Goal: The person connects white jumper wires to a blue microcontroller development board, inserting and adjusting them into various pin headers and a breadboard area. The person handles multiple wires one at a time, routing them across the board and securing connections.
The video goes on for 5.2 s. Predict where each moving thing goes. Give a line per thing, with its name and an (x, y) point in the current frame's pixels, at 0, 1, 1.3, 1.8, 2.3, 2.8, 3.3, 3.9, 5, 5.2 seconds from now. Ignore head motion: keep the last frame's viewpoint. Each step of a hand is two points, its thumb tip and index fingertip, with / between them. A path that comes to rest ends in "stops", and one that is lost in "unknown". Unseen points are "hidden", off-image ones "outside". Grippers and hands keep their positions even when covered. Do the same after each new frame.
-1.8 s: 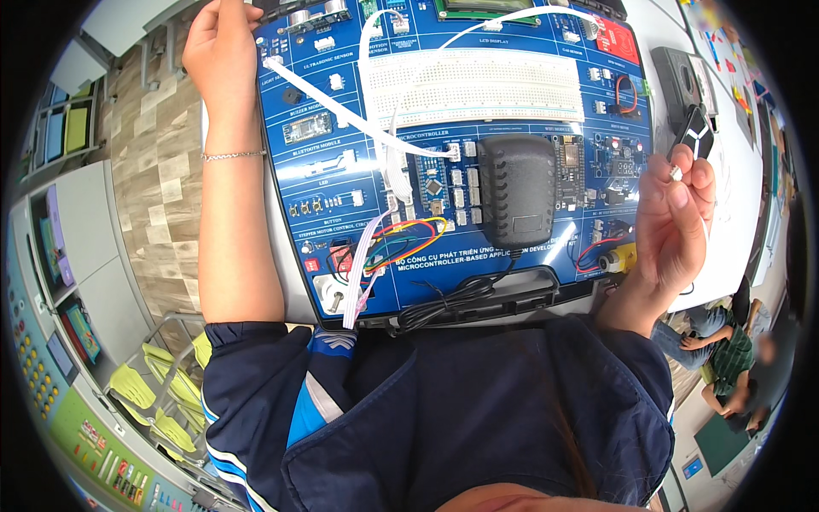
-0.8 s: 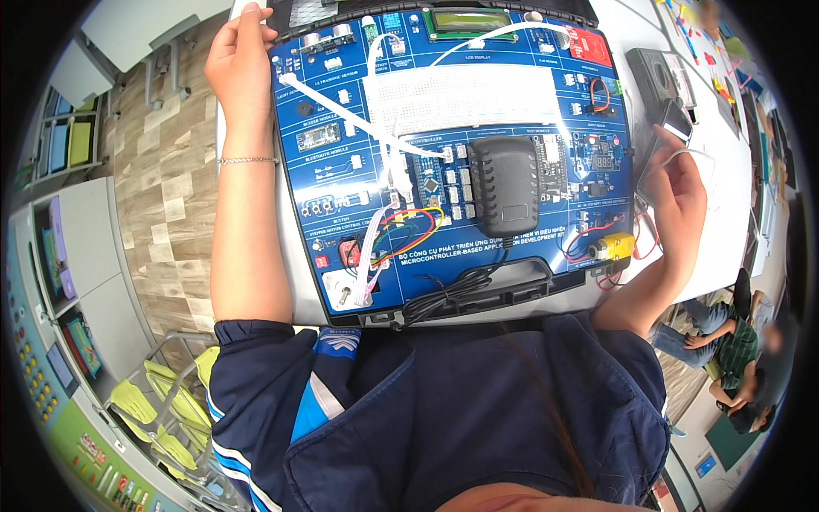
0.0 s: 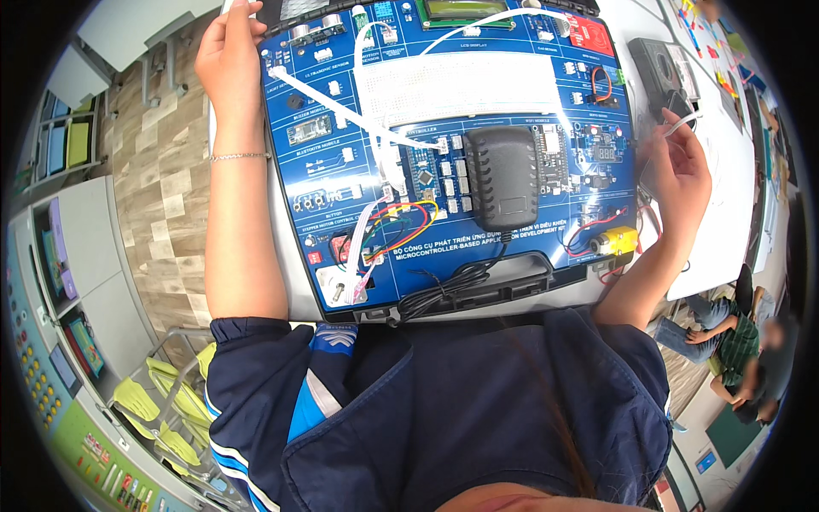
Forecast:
white ribbon cable: (692, 116) (713, 192) (713, 177) (716, 184) (718, 193) (696, 240) (689, 238) (670, 217) (703, 177) (703, 177)
white ribbon cable: (352, 116) (352, 116) (352, 116) (352, 116) (352, 116) (352, 116) (352, 116) (352, 116) (353, 96) (355, 89)
left hand: (237, 6)/(252, 9) (233, 15)/(250, 18) (233, 16)/(250, 20) (237, 13)/(255, 19) (231, 17)/(249, 19) (225, 19)/(243, 23) (223, 20)/(241, 21) (230, 14)/(247, 17) outside outside
right hand: (659, 134)/(662, 111) (669, 133)/(677, 121) (660, 141)/(674, 126) (668, 147)/(682, 131) (661, 143)/(675, 134) (665, 150)/(679, 145) (666, 149)/(680, 143) (676, 158)/(673, 143) (459, 139)/(457, 118) (458, 138)/(453, 125)

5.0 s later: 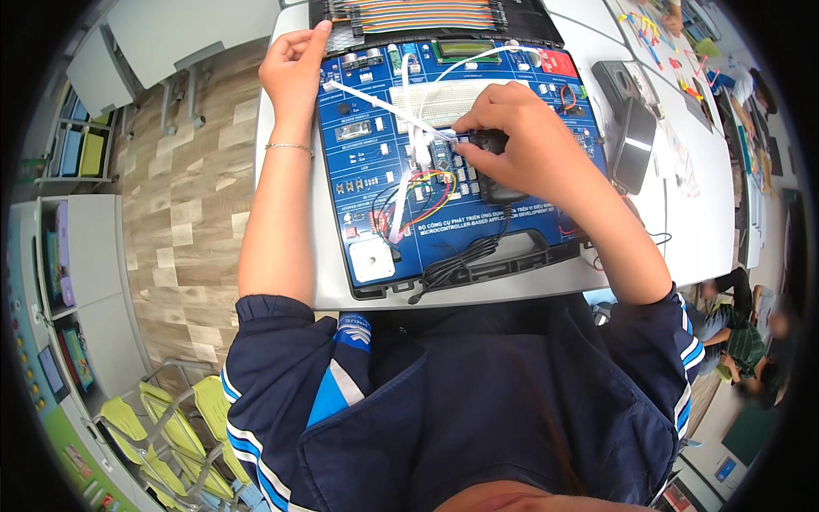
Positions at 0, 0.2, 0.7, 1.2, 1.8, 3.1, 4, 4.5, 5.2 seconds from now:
white ribbon cable: (390, 109) (389, 107) (390, 105) (398, 105) (394, 84) (383, 97) (402, 98) (416, 98) (400, 60)
left hand: (326, 26)/(320, 34) (334, 27)/(325, 35) (343, 30)/(329, 37) (336, 27)/(324, 35) (338, 90)/(332, 71) (326, 78)/(328, 70) (343, 82)/(346, 68) (388, 108)/(395, 70) (405, 130)/(407, 127)
right hand: (467, 146)/(465, 130) (465, 148)/(461, 138) (467, 144)/(465, 140) (469, 151)/(471, 141) (452, 134)/(449, 121) (451, 132)/(448, 120) (452, 153)/(443, 144) (456, 149)/(448, 139) (431, 118)/(422, 114)

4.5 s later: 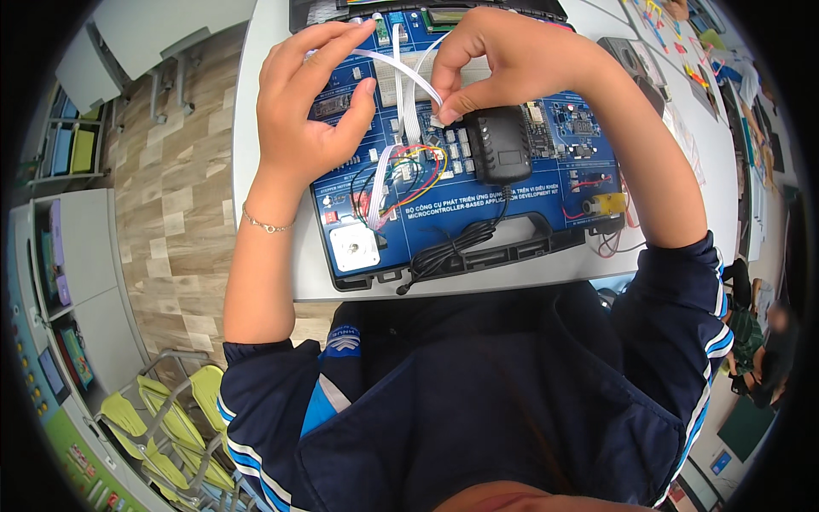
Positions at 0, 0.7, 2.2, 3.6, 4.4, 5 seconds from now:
white ribbon cable: (399, 65) (379, 24) (392, 73) (375, 76) stops
pinkish-white ribbon cable: (379, 183) (379, 183) (379, 183) (377, 176) (421, 221) (402, 248)
left hand: (370, 79)/(375, 36) (386, 101)/(389, 98) (347, 66)/(357, 68) (362, 156)/(365, 130) (355, 167)/(363, 131) (342, 175)/(355, 132)
right hand: (445, 121)/(437, 112) (416, 87)/(406, 83) (470, 120)/(475, 113) (418, 143)/(420, 139) (438, 224)/(414, 193) (419, 219)/(392, 211)

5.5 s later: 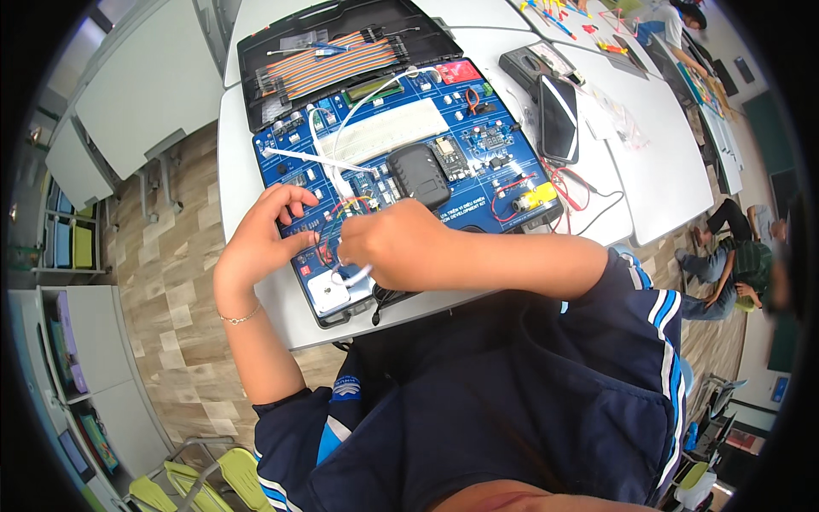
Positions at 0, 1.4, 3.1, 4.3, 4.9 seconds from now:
pinkish-white ribbon cable: (354, 278) (481, 111) (514, 197) (519, 204) (518, 203)
left hand: (308, 244)/(312, 207) (345, 195)/(336, 178) (279, 213)/(286, 207) (212, 118)/(233, 124) (202, 122)/(234, 124)
right hand: (376, 261)/(350, 258) (416, 176)/(415, 164) (430, 211)/(418, 190) (439, 187)/(422, 173) (436, 197)/(420, 178)

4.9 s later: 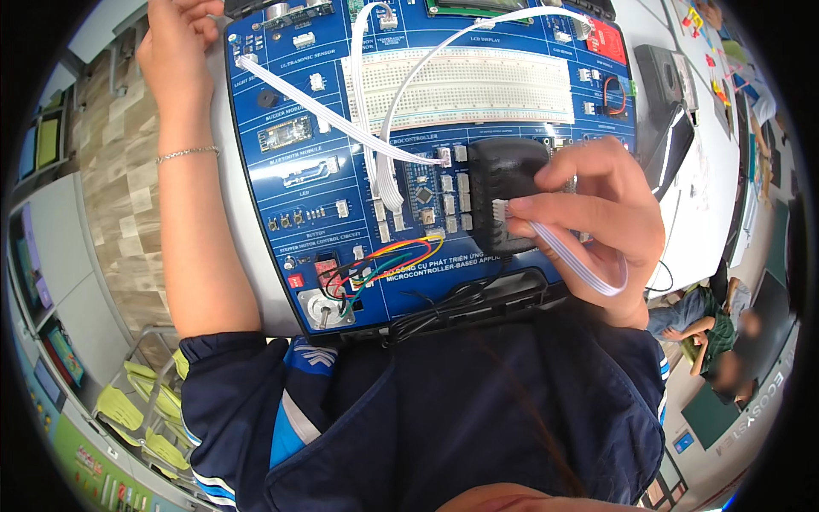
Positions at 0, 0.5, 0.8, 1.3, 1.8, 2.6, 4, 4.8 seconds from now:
pinkish-white ribbon cable: (607, 289) (592, 263) (572, 250) (563, 271) (604, 249) (655, 126) (658, 177) (573, 294)
left hand: outside outside outside outside outside outside (491, 138)/(485, 114) outside
right hand: (522, 232)/(519, 206) (522, 222)/(504, 196) (530, 219)/(498, 191) (524, 222)/(497, 194) (514, 218)/(505, 191) (564, 171)/(618, 50) (562, 151)/(681, 110) (495, 200)/(495, 190)

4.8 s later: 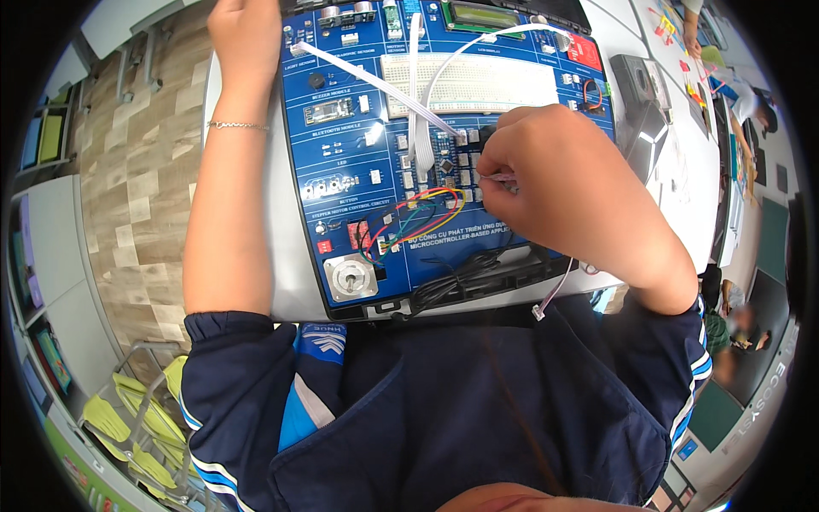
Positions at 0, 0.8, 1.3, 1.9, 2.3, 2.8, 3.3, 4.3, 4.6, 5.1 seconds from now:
pinkish-white ribbon cable: (573, 253) (538, 287) (529, 273) (515, 280) (517, 273) (549, 222) (559, 135) (581, 166) (561, 162) (528, 134)
right hand: (500, 177)/(500, 170) (498, 172)/(502, 174) (503, 170)/(511, 175) (493, 177)/(493, 179) (488, 180)/(487, 178) (552, 309)/(544, 305) (593, 59)/(567, 41) (555, 65)/(534, 55) (522, 58)/(512, 54) (504, 52)/(495, 40)

